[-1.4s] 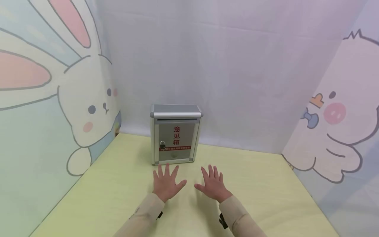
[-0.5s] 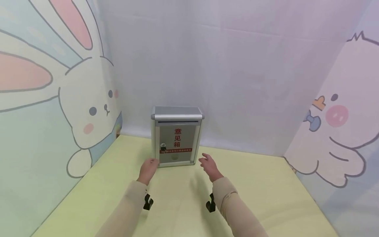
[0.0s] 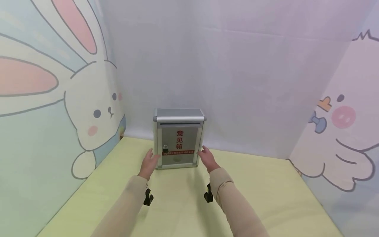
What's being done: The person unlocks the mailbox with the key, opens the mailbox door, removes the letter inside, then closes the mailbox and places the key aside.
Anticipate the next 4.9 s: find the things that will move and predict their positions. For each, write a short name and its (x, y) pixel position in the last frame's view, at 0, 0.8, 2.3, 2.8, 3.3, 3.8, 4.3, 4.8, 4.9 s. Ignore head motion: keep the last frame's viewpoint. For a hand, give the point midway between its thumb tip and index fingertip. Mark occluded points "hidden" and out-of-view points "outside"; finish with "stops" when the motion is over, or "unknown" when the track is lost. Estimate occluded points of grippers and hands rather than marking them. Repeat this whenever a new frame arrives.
silver metal mailbox: (179, 140) (179, 141) (183, 142) (192, 145) (203, 152) (209, 159) stops
black-headed keys: (165, 150) (165, 150) (165, 150) (165, 150) (165, 150) (165, 150) (165, 150) (165, 150) (186, 180)
left hand: (153, 153) (155, 148) (158, 150) (167, 151) (174, 154) (178, 162) (179, 165) stops
right hand: (200, 150) (199, 143) (204, 147) (215, 152) (227, 159) (235, 168) (231, 172) (194, 177) (191, 178)

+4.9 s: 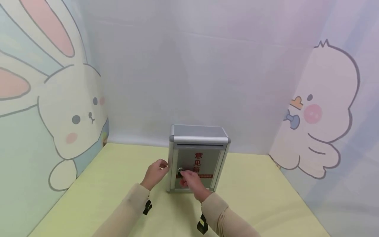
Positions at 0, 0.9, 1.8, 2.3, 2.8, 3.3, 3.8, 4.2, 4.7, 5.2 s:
black-headed keys: (181, 172) (179, 172) (179, 173) (180, 172) (181, 174) (182, 176) (183, 177) (184, 179) (186, 183) (188, 187)
right hand: (180, 178) (179, 179) (181, 178) (180, 181) (180, 183) (181, 185) (181, 187) (181, 188) (184, 193) (189, 198)

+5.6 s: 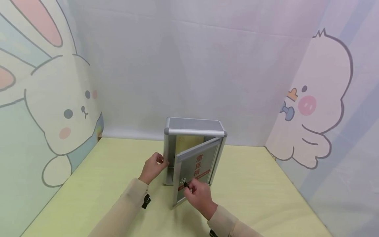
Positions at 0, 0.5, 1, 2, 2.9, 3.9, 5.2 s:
stack of yellow envelopes: (187, 145) (187, 145) (187, 145) (187, 147) (184, 156) (178, 163) (165, 166)
left hand: (164, 164) (163, 166) (181, 172) (179, 160) (182, 164) (174, 165) (153, 163)

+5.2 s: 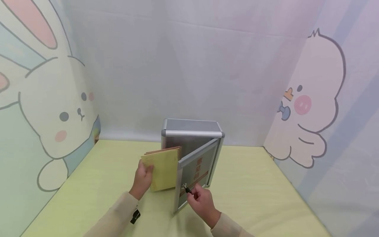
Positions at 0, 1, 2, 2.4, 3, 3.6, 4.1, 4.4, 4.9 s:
stack of yellow envelopes: (162, 169) (154, 174) (146, 179) (143, 179) (141, 184) (140, 187) (139, 189) stops
left hand: (150, 164) (140, 168) (126, 169) (122, 168) (121, 172) (121, 175) (120, 176) stops

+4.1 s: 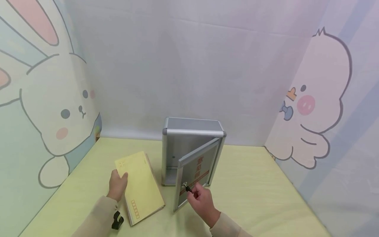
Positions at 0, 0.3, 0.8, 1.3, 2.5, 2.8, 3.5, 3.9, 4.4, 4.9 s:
stack of yellow envelopes: (139, 187) (139, 188) (139, 189) (139, 191) (138, 195) stops

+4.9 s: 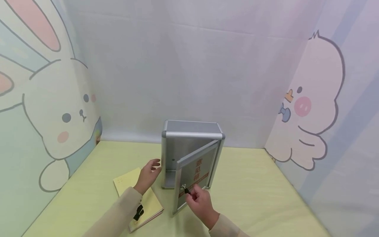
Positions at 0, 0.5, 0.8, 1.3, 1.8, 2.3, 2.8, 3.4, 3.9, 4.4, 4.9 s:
black-headed keys: (187, 191) (184, 189) (181, 185) (176, 177) (175, 174) (175, 172) stops
right hand: (190, 200) (187, 198) (183, 194) (176, 186) (174, 183) (173, 181) (173, 179) (172, 173) stops

